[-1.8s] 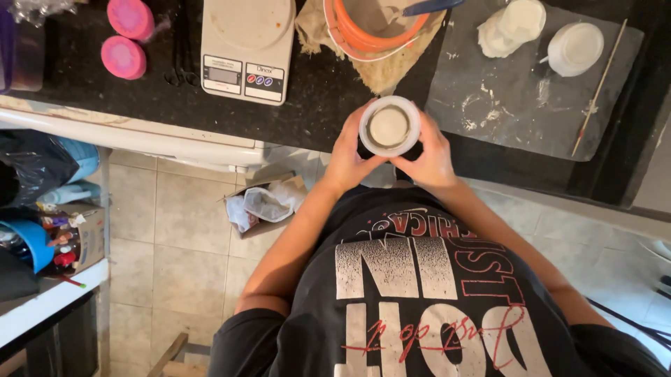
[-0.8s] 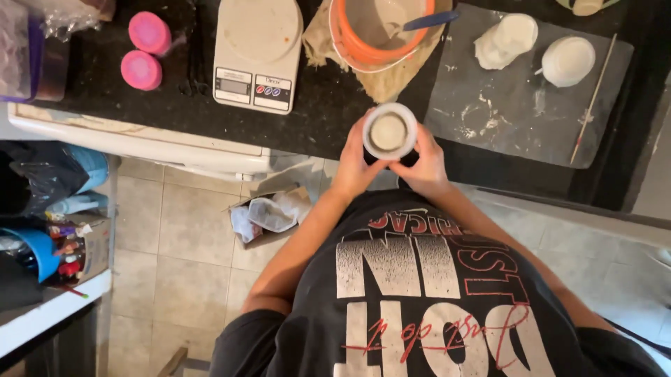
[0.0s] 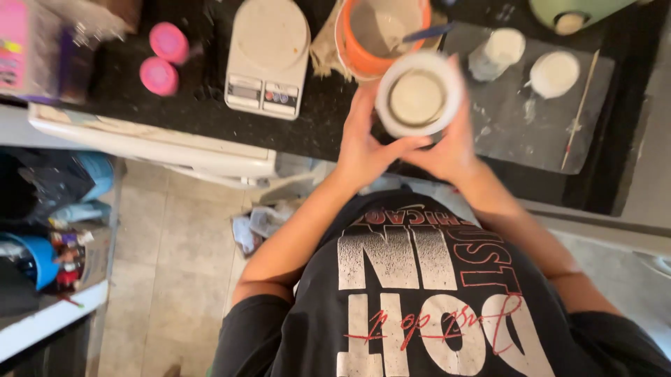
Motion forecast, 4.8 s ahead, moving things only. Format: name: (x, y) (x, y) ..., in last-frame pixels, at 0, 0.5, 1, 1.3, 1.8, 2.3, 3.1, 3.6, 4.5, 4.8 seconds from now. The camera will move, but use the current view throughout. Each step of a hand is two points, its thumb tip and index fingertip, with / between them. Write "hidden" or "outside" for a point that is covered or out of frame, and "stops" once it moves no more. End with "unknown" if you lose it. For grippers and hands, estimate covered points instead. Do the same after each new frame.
white silicone mold with plaster: (418, 95) (649, 41) hidden outside outside outside hidden hidden hidden hidden
left hand: (426, 145)/(390, 79) (526, 114)/outside unknown
right hand: (394, 147)/(457, 67) (598, 149)/outside outside outside (670, 265)/outside outside (669, 225)/outside outside (641, 250)/outside outside

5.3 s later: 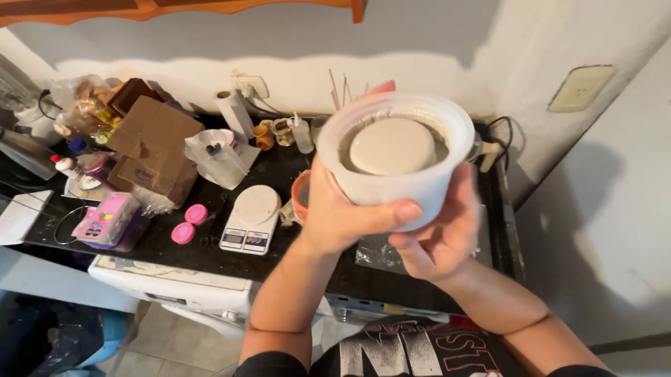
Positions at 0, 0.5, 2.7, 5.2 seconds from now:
white silicone mold with plaster: (396, 158) (509, 267) hidden hidden
left hand: (416, 207)/(392, 93) (532, 337)/(508, 187) unknown
right hand: (408, 229)/(484, 169) (496, 335)/(629, 272) unknown

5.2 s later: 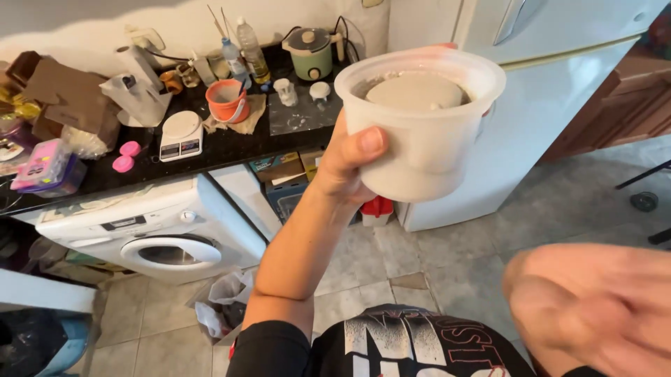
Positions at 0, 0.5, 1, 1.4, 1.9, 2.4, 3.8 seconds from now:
white silicone mold with plaster: (418, 120) (396, 105) (393, 205) (346, 241) (347, 141) (372, 126) (434, 171)
left hand: (380, 142)/(446, 52) (382, 133)/(405, 38) (343, 224)/(356, 168) (320, 252)/(327, 255) (303, 184)/(327, 168) (342, 168)/(364, 138) (464, 258)/(468, 175)
right hand: (565, 303)/(595, 318) (489, 134)/(427, 141) (369, 245)/(397, 166) (333, 276)/(349, 208) (356, 177)/(317, 125) (423, 147)/(304, 79) (513, 366)/(635, 345)

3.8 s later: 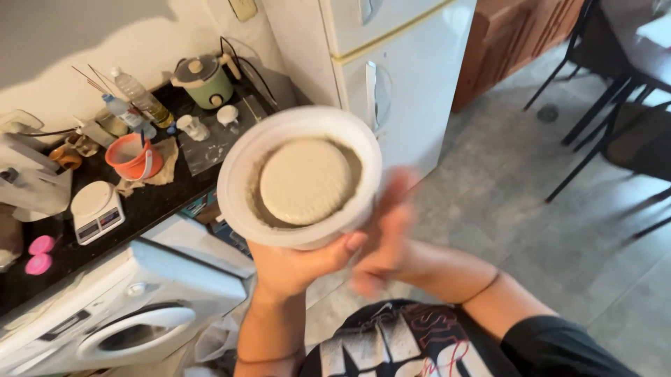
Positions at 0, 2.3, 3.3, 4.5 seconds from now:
white silicone mold with plaster: (302, 178) (294, 177) (282, 162) (273, 180)
left hand: (356, 246)/(334, 171) (328, 215)/(287, 142) (320, 202)/(288, 129) (297, 223)/(270, 147)
right hand: (434, 321)/(511, 263) (414, 264)/(431, 269) (370, 238)/(398, 89) (389, 327)/(387, 304)

